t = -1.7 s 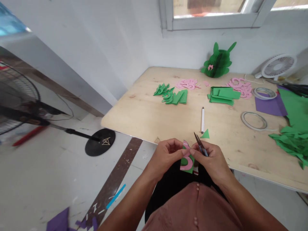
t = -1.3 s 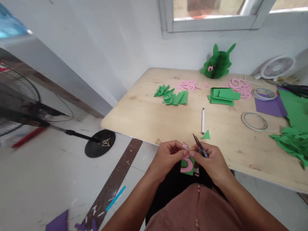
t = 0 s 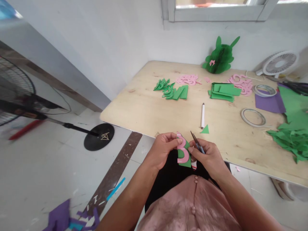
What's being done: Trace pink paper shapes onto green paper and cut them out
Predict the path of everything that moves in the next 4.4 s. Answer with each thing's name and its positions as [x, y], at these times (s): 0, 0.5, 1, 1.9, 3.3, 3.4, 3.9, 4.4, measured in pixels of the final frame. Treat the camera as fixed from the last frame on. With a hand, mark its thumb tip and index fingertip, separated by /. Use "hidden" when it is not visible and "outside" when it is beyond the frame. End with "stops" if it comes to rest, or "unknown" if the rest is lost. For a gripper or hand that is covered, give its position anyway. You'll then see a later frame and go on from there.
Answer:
green paper with pink 3-shaped template: [183, 152] [178, 153] [179, 155] [179, 161] stops
small dark thread snips: [198, 143] [195, 146] [195, 152] [195, 157] [195, 159] stops
left hand: [186, 141]/[182, 144] [186, 144]/[182, 144] [188, 148]/[185, 149] [190, 158]/[189, 157] stops
right hand: [187, 147]/[188, 150] [197, 146]/[197, 157] [198, 152]/[200, 165] [197, 160]/[202, 170] [196, 162]/[201, 171] [196, 163]/[201, 171] [198, 165]/[202, 171] [197, 166]/[203, 172]

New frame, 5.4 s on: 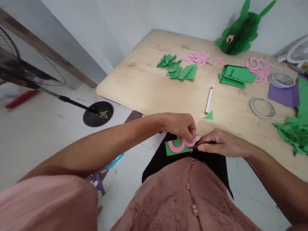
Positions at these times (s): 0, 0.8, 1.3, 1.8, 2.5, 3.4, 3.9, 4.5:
green paper with pink 3-shaped template: [181, 146] [182, 145] [180, 144] [185, 141] [188, 139] [193, 142] stops
small dark thread snips: [197, 145] [198, 145] [198, 145] [204, 138] [195, 137] [197, 137] [199, 135] [201, 135]
left hand: [191, 143]/[191, 143] [193, 142]/[190, 143] [191, 139]/[189, 139] [194, 133]/[189, 133] [191, 129]/[186, 130] [195, 131]/[189, 132] [198, 128]/[192, 130] [200, 128]/[194, 131]
right hand: [199, 150]/[212, 153] [199, 149]/[213, 155] [201, 149]/[207, 156] [207, 141]/[202, 151] [196, 141]/[191, 148] [199, 137]/[193, 148] [202, 134]/[205, 151] [203, 133]/[205, 150]

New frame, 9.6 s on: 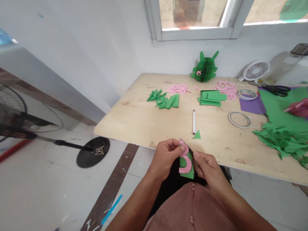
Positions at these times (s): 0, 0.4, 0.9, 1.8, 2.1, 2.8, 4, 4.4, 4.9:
left hand: [189, 148]/[185, 151] [190, 148]/[185, 151] [190, 148]/[185, 151] [191, 148]/[187, 152] [191, 149]/[187, 152] [190, 149]/[186, 153] [190, 151]/[186, 154] [191, 151]/[186, 154] [191, 155]/[186, 157]

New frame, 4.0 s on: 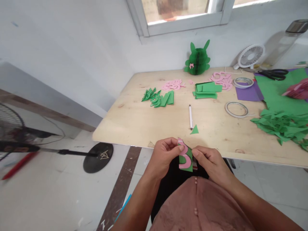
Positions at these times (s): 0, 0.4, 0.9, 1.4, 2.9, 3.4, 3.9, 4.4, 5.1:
green paper with pink 3-shaped template: [185, 157] [184, 157] [184, 162] [171, 165] [171, 164] [170, 165] [171, 165] [174, 161] [179, 162]
small dark thread snips: [191, 149] [191, 148] [192, 149] [192, 153] [193, 157] [193, 157] [195, 158] [194, 150] [191, 149]
left hand: [186, 147]/[182, 150] [187, 147]/[182, 150] [188, 151]/[184, 154] [180, 159]/[179, 158] [181, 164]/[179, 161] [181, 163]/[179, 162] [180, 163]/[179, 161] [181, 154]/[179, 152] [182, 151]/[178, 152]
right hand: [192, 150]/[198, 164] [193, 148]/[200, 163] [194, 150]/[202, 165] [196, 153]/[200, 165] [195, 160]/[203, 167] [194, 160]/[203, 168] [198, 163]/[204, 168] [196, 152]/[197, 163] [191, 150]/[190, 160]

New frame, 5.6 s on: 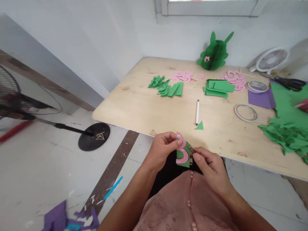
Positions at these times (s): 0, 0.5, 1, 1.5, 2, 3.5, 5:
small dark thread snips: [192, 150] [191, 148] [191, 148] [190, 149] [190, 149] [193, 148] [197, 145]
right hand: [193, 154]/[188, 159] [192, 152]/[187, 160] [192, 151]/[188, 160] [193, 151]/[192, 164] [193, 152]/[190, 164] [194, 152]/[191, 163] [199, 149]/[194, 160]

